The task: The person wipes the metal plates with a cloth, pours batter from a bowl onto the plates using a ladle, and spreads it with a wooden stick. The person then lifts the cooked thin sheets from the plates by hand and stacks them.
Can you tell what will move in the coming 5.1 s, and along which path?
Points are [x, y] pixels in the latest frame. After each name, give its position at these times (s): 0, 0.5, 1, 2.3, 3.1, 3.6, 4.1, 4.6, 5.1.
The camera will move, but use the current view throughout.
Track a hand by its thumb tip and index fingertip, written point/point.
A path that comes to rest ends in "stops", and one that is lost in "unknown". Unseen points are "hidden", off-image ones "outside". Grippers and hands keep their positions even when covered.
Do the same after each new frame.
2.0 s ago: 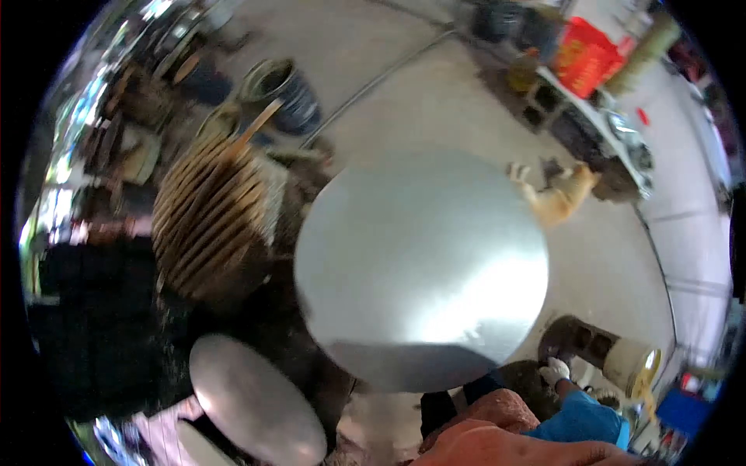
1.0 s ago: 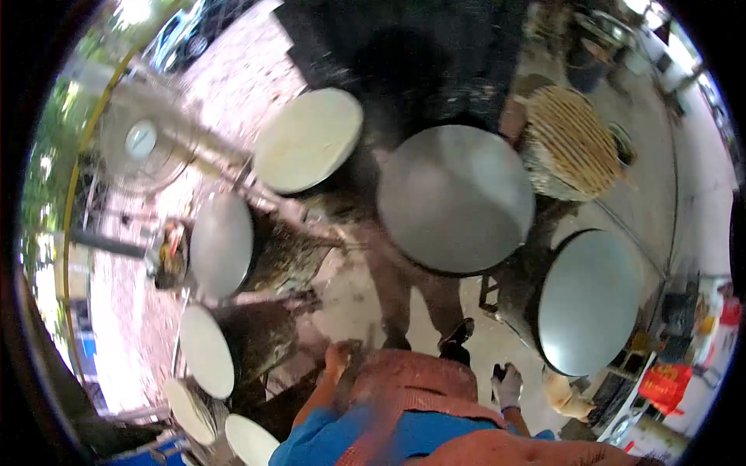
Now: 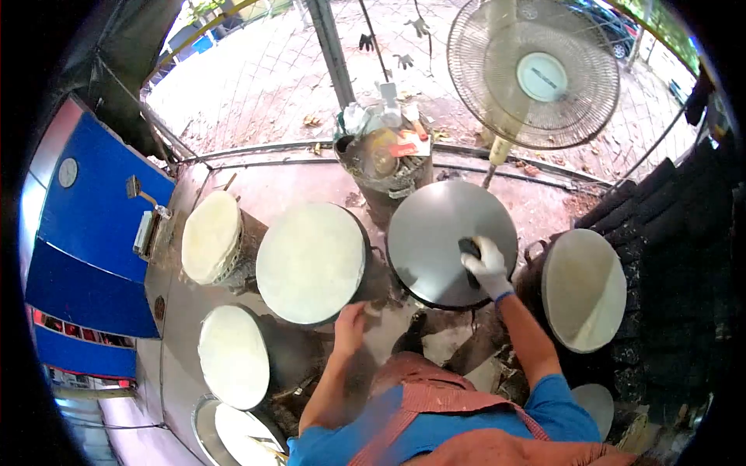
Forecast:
white cloth: [360, 119] [360, 119] [360, 119] [413, 123] outside outside outside outside outside
black scouring block: [470, 254] [420, 133] [414, 117] hidden hidden hidden hidden hidden hidden
left hand: [362, 315]/[364, 302] [387, 132]/[387, 122] [397, 126]/[393, 119] [402, 107]/[409, 96] outside outside outside outside outside
right hand: [467, 257]/[472, 242] [418, 129]/[425, 125] [411, 112]/[425, 105] [482, 179]/[494, 158] outside outside outside outside outside

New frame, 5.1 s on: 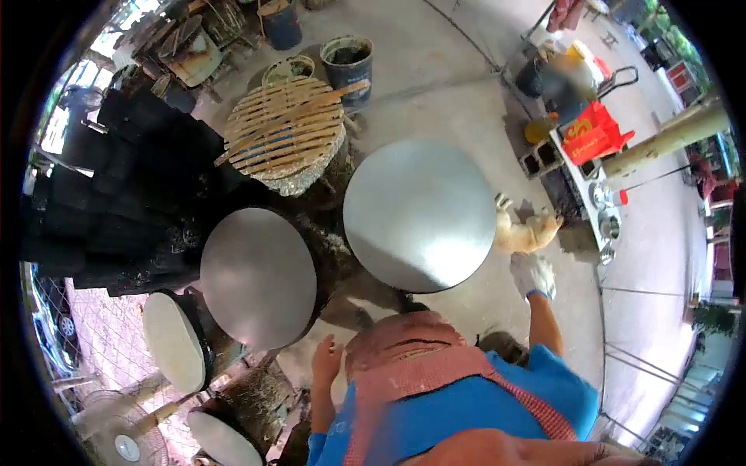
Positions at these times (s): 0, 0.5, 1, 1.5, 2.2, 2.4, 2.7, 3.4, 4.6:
white cloth: [530, 269] [455, 233] [449, 177] [472, 180] [371, 173] [476, 194] [482, 225] [456, 149] [281, 425]
left hand: [343, 346]/[332, 335] [342, 359]/[332, 347] [344, 374]/[333, 365] [346, 377]/[335, 369] [349, 380]/[338, 372] [345, 372]/[335, 362] [346, 355]/[335, 344] [354, 375]/[342, 367] [280, 458]/[272, 457]
right hand: [524, 249]/[526, 241] [494, 223]/[494, 215] [441, 192]/[449, 170] [461, 210]/[462, 194] [386, 190]/[389, 184] [465, 212]/[468, 200] [477, 233]/[481, 221] [449, 170]/[453, 160] [264, 459]/[260, 454]

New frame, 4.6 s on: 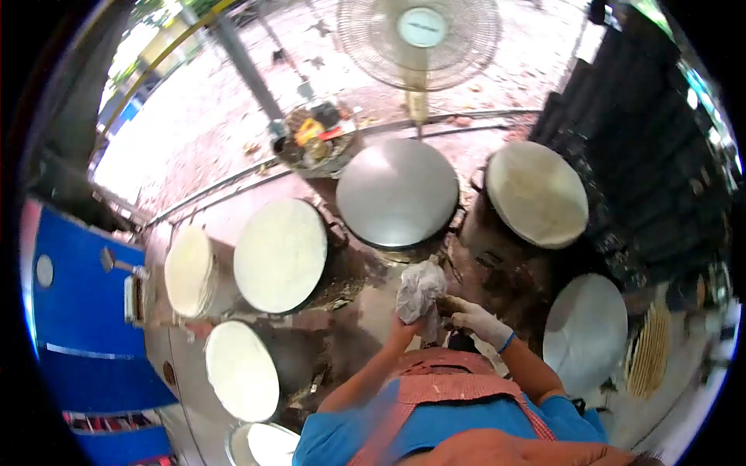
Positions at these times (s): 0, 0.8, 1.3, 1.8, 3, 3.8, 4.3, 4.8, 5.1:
white cloth: [420, 291] [278, 124] [292, 121] stops
thin round cooked sheet: [537, 193] [537, 193] [536, 186] [575, 123] [136, 286] [187, 273] stops
left hand: [427, 320]/[422, 303] [288, 121]/[289, 123] [321, 157]/[310, 145] [326, 278]/[324, 278] [288, 424]/[282, 425] [244, 426]/[232, 425] outside outside outside
right hand: [451, 316]/[442, 298] [494, 218]/[511, 201] [528, 189]/[531, 190] [581, 97]/[586, 98] [119, 234]/[122, 235] [199, 239]/[202, 238] [233, 322]/[238, 320] [273, 339]/[277, 331] [243, 335]/[245, 328]

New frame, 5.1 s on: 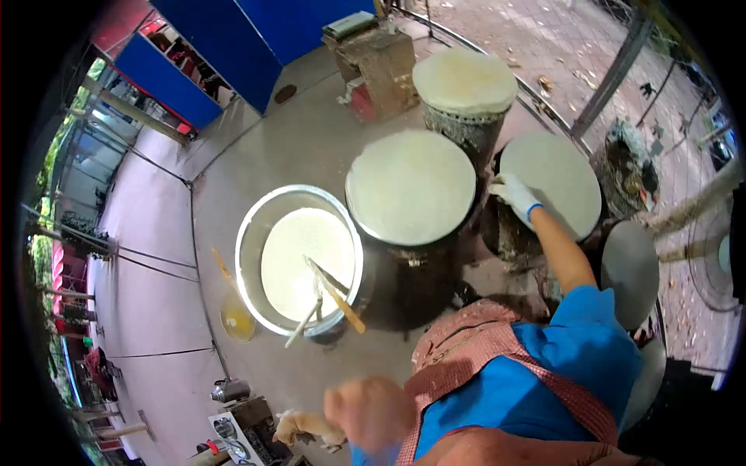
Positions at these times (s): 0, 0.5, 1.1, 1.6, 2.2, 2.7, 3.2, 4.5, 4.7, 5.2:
flat wooden spreading stick: [335, 295] [335, 295] [335, 295] [335, 295] [335, 295] [319, 276] [321, 253] [414, 183] [426, 178] [389, 196]
white-handled ladle: [308, 317] [308, 317] [308, 317] [308, 317] [308, 317] [308, 317] [315, 312] [311, 307] [271, 306] [271, 308]
left hand: [345, 446]/[347, 442] [382, 396]/[371, 385] [338, 373]/[335, 360] [349, 367]/[357, 364] [342, 373]/[353, 366] [295, 363]/[284, 360] [307, 337]/[303, 337] [317, 317]/[316, 320] [282, 329]/[281, 324] [271, 324]/[273, 333]
right hand: [490, 188]/[490, 184] [424, 136]/[427, 127] [418, 123]/[419, 115] [415, 118]/[414, 110] [371, 256]/[368, 249] [348, 303]/[346, 293] [379, 321]/[372, 295] [445, 215]/[447, 205] [456, 214]/[457, 201] [436, 240]/[432, 228]

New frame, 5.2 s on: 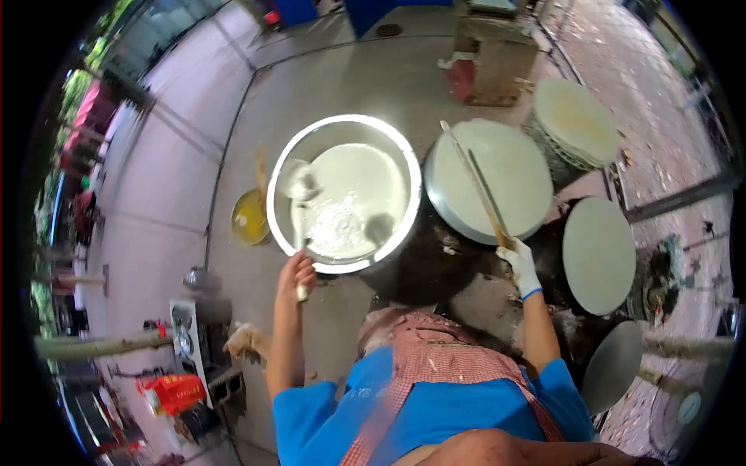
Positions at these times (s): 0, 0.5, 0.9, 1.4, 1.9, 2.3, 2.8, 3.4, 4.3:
flat wooden spreading stick: [476, 185] [342, 239] [341, 240] [312, 147] [346, 228] [473, 323] outside outside outside
white-handled ladle: [303, 231] [322, 243] [316, 247] [225, 142] [284, 191] [453, 256] [585, 434] outside [597, 448]
left hand: [299, 250]/[298, 260] [316, 252]/[316, 255] [312, 251]/[311, 254] [190, 178]/[211, 168] [262, 202]/[263, 210] [417, 293]/[433, 303] [568, 447]/[565, 453] outside [593, 449]/[600, 447]
right hand: [499, 250]/[499, 237] [380, 255]/[388, 247] [364, 272]/[375, 267] [337, 217]/[353, 194] [363, 279]/[373, 269] [448, 376]/[456, 368] outside outside outside

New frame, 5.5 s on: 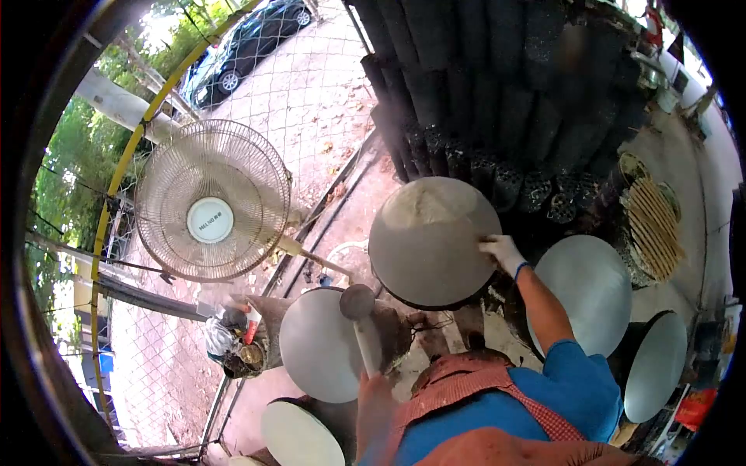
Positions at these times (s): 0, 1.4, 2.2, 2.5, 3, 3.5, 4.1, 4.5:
flat wooden spreading stick: [449, 233] [437, 260] [431, 270] [506, 297] [461, 317] [438, 302] [485, 269] [483, 227]
white-handled ladle: [365, 338] [357, 359] [350, 380] [343, 386] [341, 408] [334, 407] [356, 382] [365, 367]
left hand: [377, 372]/[373, 366] [381, 388]/[373, 380] [376, 412]/[367, 401] [357, 414]/[352, 404] [351, 435]/[348, 420] [353, 437]/[347, 423] [365, 419]/[364, 398] [373, 405]/[375, 389]
right hand: [476, 250]/[475, 247] [485, 259]/[481, 254] [488, 262]/[483, 256] [539, 348]/[537, 333] [468, 364]/[476, 354] [456, 343]/[463, 334] [497, 317]/[500, 312] [496, 269]/[499, 266]

